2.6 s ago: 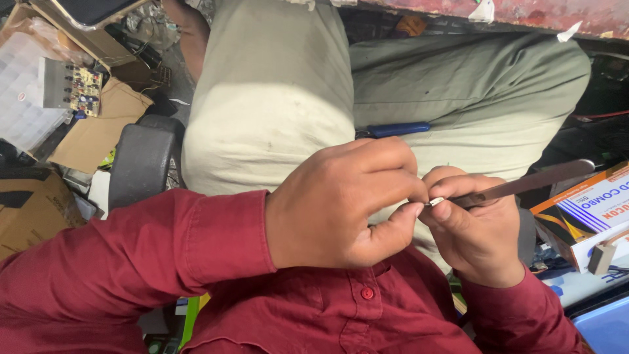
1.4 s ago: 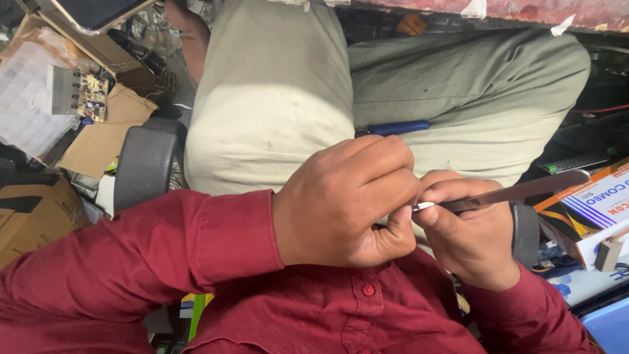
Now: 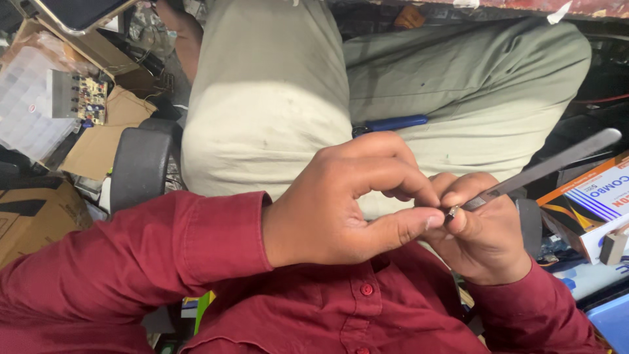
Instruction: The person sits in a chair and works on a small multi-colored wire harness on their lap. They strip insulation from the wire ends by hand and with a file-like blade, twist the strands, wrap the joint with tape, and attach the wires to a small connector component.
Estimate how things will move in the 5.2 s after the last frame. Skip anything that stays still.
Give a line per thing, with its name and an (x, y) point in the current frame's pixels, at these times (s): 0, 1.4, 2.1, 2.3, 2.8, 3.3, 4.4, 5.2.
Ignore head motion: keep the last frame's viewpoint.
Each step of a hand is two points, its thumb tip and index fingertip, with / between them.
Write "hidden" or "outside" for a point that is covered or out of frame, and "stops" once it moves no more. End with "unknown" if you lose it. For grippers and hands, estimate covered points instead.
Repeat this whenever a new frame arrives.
metal tweezers: (539, 171) (550, 207) (555, 262) (542, 238) (529, 204) (546, 267) (484, 191) (460, 193)
silver USB connector shell: (452, 211) (433, 202) (419, 211) (419, 208) (424, 206) (416, 216) (425, 174) (427, 191)
left hand: (429, 228)/(423, 210) (425, 210)/(436, 184) (399, 201)/(434, 189) (399, 208)/(422, 186) (399, 206)/(418, 192) (384, 200)/(424, 202) (401, 185)/(423, 146) (407, 200)/(428, 167)
right hand: (457, 221)/(455, 201) (435, 223)/(453, 193) (417, 226)/(438, 200) (421, 219)/(431, 195) (419, 212)/(426, 182) (417, 223)/(432, 194) (466, 184)/(482, 162) (448, 185)/(465, 167)

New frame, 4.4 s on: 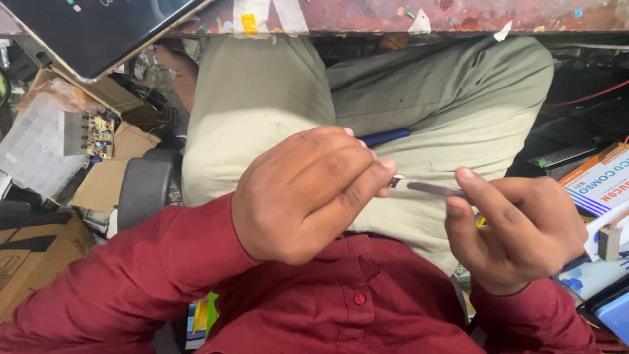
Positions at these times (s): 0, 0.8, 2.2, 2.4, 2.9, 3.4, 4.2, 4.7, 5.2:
metal tweezers: (454, 194) (434, 198) outside outside outside outside outside outside hidden
silver USB connector shell: (396, 182) (400, 197) (365, 117) (373, 127) (380, 129) (382, 140) hidden hidden (354, 110)
multi-colored wire harness with small board: hidden hidden outside outside outside (438, 136) (397, 104) (415, 114) (413, 142)
left hand: (377, 194)/(390, 156) (385, 207)/(397, 175) (357, 124)/(362, 111) (366, 135)/(367, 119) (369, 134)/(378, 123) (368, 152)/(377, 138) (364, 134)/(371, 120) (347, 108)/(358, 86) (345, 113)/(352, 91)
right hand: (449, 190)/(459, 168) (432, 193)/(444, 174) outside (520, 25)/(536, 8) (510, 9)/outside (462, 131)/(458, 121) (428, 140)/(424, 119) (438, 140)/(435, 117) (426, 147)/(429, 139)

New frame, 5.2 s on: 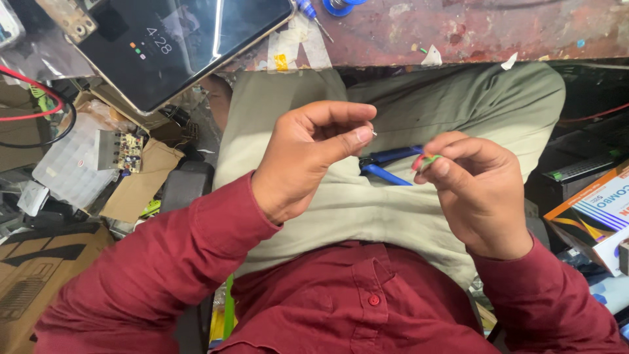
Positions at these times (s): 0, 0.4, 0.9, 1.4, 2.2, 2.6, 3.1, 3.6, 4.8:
silver USB connector shell: (372, 132) (374, 137) (379, 134) (392, 156) (391, 161) stops
multi-colored wire harness with small board: (429, 162) (427, 142) (396, 151) (401, 157) (409, 165) (406, 164) (429, 178) (431, 180) (419, 171)
left hand: (363, 135)/(371, 115) (366, 143)/(373, 123) (368, 149)/(380, 145) (372, 163)/(389, 159) (379, 167)/(380, 150) (379, 167)/(379, 153) (379, 168)/(390, 139) (381, 173)/(388, 133) (380, 169)/(384, 140)
right hand: (441, 166)/(444, 158) (444, 160)/(463, 146) (408, 170)/(416, 158) (399, 173)/(393, 156) (413, 176)/(413, 161) (410, 177)/(410, 164) (404, 180)/(405, 169) (406, 183)/(406, 172) (399, 179)/(396, 162)

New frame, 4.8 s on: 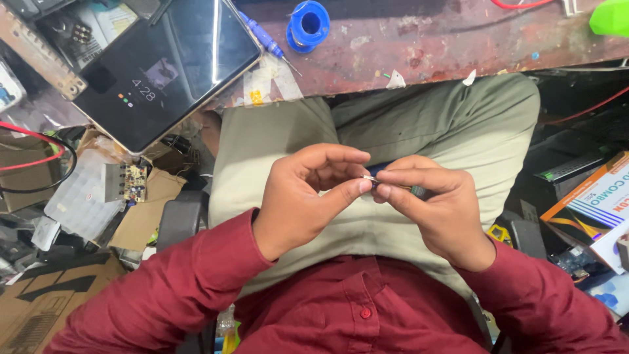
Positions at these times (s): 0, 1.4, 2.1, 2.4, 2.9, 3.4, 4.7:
silver USB connector shell: (370, 179) (360, 166) (365, 172) (371, 188) (371, 205) (376, 216) (390, 224)
multi-colored wire harness with small board: (401, 186) (379, 170) (356, 172) (347, 183) (345, 200) (350, 213) (371, 232)
left hand: (363, 186)/(365, 159) (357, 176)/(352, 136) (359, 182)/(356, 141) (364, 198)/(365, 156) (364, 211)/(368, 178) (369, 222)/(372, 187) (377, 227)/(375, 210)
right hand: (385, 194)/(380, 178) (399, 186)/(393, 165) (397, 191)/(393, 175) (393, 205)/(391, 193) (396, 219)/(396, 203) (397, 226)/(399, 211) (409, 229)/(415, 220)

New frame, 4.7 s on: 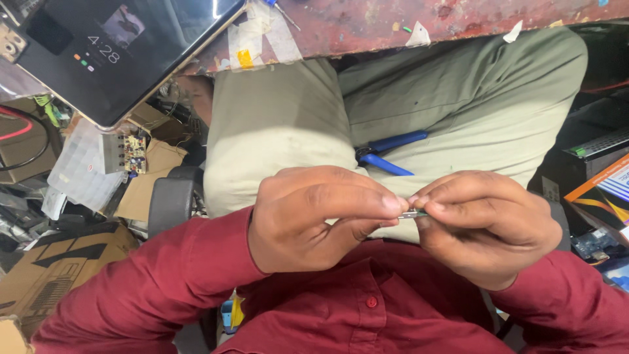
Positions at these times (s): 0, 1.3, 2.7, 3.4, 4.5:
silver USB connector shell: (406, 214) (395, 219) (402, 227) (401, 225) (401, 236)
multi-colored wire harness with small board: (381, 219) (370, 217) (368, 229) (367, 229) (362, 239)
left hand: (389, 216)/(388, 200) (391, 224)/(384, 185) (393, 237)/(387, 199) (393, 232)/(392, 195) (392, 241)/(392, 200)
right hand: (424, 214)/(432, 205) (421, 218)/(430, 209) (422, 224)/(430, 212) (418, 227)/(423, 212) (421, 237)/(421, 222)

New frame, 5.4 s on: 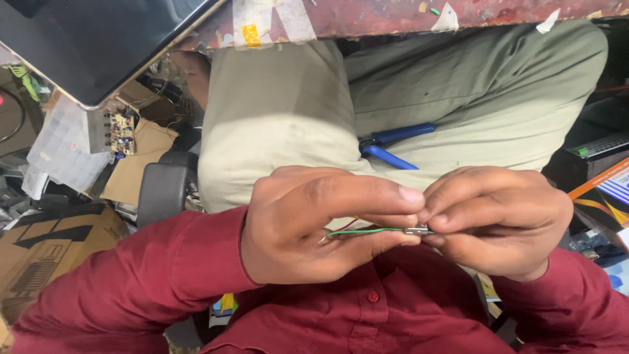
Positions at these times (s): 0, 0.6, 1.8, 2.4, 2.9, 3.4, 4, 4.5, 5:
silver USB connector shell: (417, 231) (428, 231) (430, 207) (439, 209) (435, 218) (429, 232) (424, 226) (421, 232) (420, 242)
multi-colored wire harness with small board: (370, 231) (378, 230) (411, 229) (451, 239) (397, 223) (383, 218) (379, 212) (382, 214) (376, 218)
left hand: (408, 241)/(403, 196) (403, 234)/(410, 194) (416, 241)/(410, 197) (424, 247)/(417, 190) (416, 245)/(420, 205) (407, 257)/(414, 220) (403, 248)/(405, 224) (401, 254)/(409, 230) (400, 260)/(409, 232)
right hand: (442, 232)/(443, 216) (435, 236)/(445, 214) (455, 216)/(435, 193) (462, 208)/(441, 193) (458, 240)/(444, 191) (426, 237)/(451, 229) (420, 222)/(443, 221) (422, 231)/(440, 225) (418, 241)/(435, 227)

